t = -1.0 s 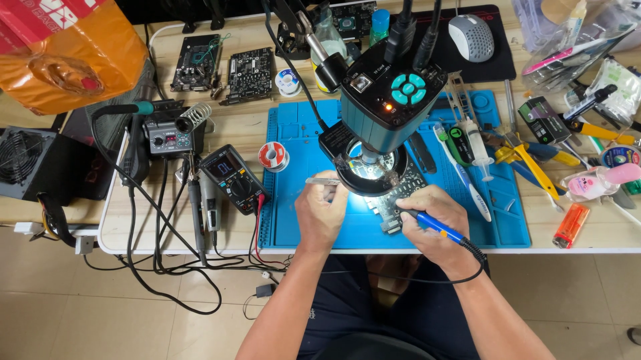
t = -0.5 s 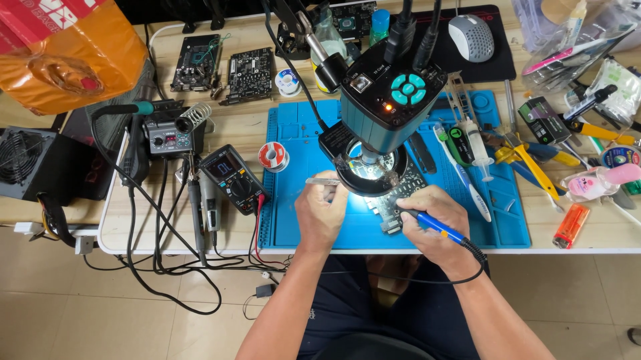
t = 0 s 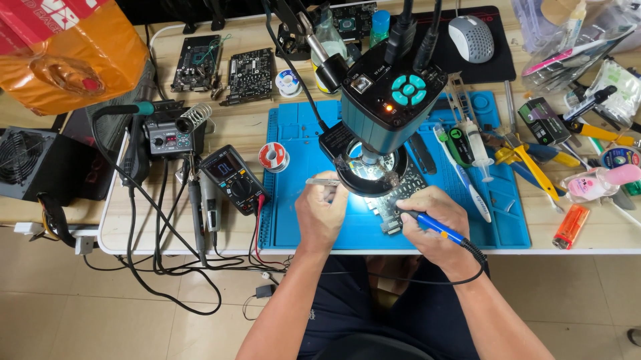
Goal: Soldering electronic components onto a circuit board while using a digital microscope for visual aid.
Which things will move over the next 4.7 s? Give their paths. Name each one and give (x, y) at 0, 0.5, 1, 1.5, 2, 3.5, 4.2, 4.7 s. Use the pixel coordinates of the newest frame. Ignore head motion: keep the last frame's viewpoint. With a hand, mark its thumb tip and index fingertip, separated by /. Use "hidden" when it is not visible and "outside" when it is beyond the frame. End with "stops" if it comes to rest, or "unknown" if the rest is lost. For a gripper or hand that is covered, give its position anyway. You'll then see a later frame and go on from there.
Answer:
metal tweezers: (327, 182) (327, 182) (326, 183) (326, 182) (328, 184) (339, 189) stops
left hand: (342, 183)/(340, 178) (342, 184)/(340, 178) (342, 184)/(340, 178) (342, 184)/(339, 178) (345, 183)/(343, 174) (348, 190)/(351, 183) (344, 193)/(349, 189) (344, 195)/(350, 192)

